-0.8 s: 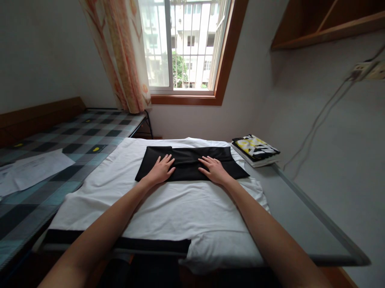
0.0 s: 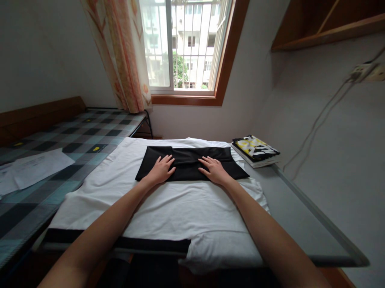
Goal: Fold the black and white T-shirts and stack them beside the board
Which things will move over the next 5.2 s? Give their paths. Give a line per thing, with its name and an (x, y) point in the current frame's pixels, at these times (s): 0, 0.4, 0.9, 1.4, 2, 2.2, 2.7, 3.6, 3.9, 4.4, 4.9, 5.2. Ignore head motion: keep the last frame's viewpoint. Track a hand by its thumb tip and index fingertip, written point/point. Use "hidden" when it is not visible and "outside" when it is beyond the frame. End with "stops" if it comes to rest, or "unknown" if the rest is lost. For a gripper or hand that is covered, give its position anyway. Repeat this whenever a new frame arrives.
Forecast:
black T-shirt: (189, 163) (189, 163) (189, 163) (189, 163) (189, 163) (189, 163) (189, 163) (191, 163) (191, 164) (186, 163) (176, 163) (175, 163)
left hand: (175, 168)/(175, 160) (168, 158)/(166, 151) (170, 161)/(165, 153) (162, 158)/(151, 151) (171, 163)/(169, 156) (178, 169)/(178, 157) (174, 169)/(178, 160) unknown
right hand: (199, 169)/(198, 160) (199, 169)/(198, 160) (199, 169)/(198, 160) (199, 169)/(198, 160) (199, 169)/(198, 160) (199, 169)/(198, 160) (205, 162)/(205, 155) (227, 158)/(230, 161) (224, 159)/(227, 161) (213, 147)/(213, 145) (188, 160)/(187, 157) (179, 158)/(182, 154)

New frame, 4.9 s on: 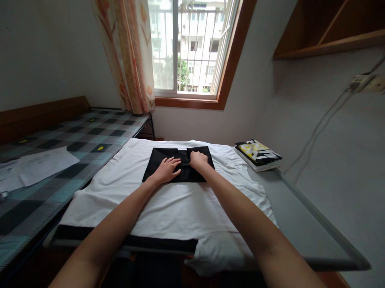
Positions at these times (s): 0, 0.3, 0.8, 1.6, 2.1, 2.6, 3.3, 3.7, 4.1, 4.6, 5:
right hand: (193, 162)/(192, 159) (184, 159)/(187, 156) (184, 156)/(187, 152) (181, 168)/(181, 159) (180, 166)/(180, 158) (194, 161)/(195, 155) (193, 165)/(194, 156) stops

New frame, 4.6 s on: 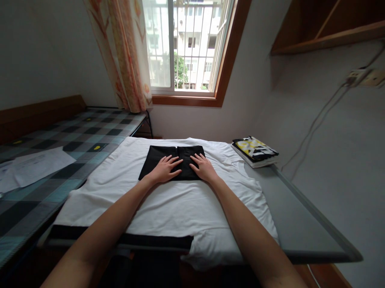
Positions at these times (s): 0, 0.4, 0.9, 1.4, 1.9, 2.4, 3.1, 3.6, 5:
black T-shirt: (179, 162) (179, 162) (179, 162) (179, 162) (180, 161) (192, 162) (186, 163) (182, 163) (180, 156)

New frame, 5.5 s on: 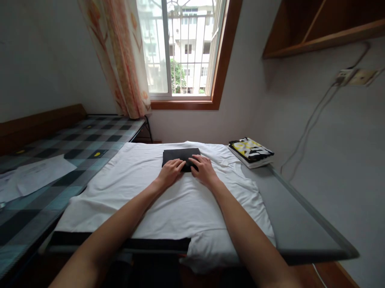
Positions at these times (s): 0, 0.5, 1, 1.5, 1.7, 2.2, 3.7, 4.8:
black T-shirt: (182, 158) (181, 160) (177, 158) (244, 134) (259, 112) (252, 145) stops
left hand: (182, 171)/(186, 163) (169, 170)/(175, 166) (164, 157)/(167, 152) (164, 164)/(165, 164) (164, 165)/(165, 164) (164, 165)/(166, 164) (166, 168)/(169, 165) unknown
right hand: (192, 166)/(189, 158) (189, 171)/(189, 166) (188, 158)/(183, 152) (241, 123)/(243, 120) (256, 115)/(257, 114) (239, 149)/(241, 146) (204, 167)/(204, 161) (203, 167)/(204, 162)

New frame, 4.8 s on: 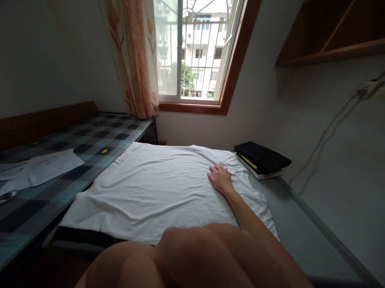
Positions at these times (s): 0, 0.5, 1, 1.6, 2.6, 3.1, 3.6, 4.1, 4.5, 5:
white T-shirt with black side stripe: (179, 200) (179, 200) (179, 200) (179, 198) (183, 184) (182, 184) (183, 181) (184, 178) stops
right hand: (209, 173)/(209, 168) (209, 173)/(209, 168) (209, 173)/(209, 168) (205, 174)/(209, 165) (205, 162)/(208, 156) (215, 176)/(218, 168) unknown

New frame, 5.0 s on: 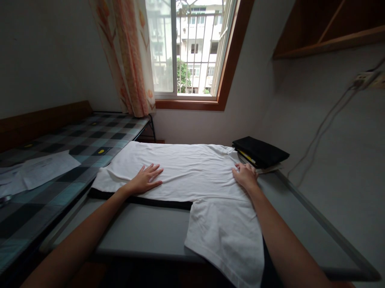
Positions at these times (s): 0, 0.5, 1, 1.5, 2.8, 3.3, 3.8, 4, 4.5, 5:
right hand: (234, 168)/(236, 166) (234, 169)/(236, 166) (234, 168)/(236, 166) (225, 171)/(231, 164) (220, 163)/(224, 158) (223, 166)/(224, 162) stops

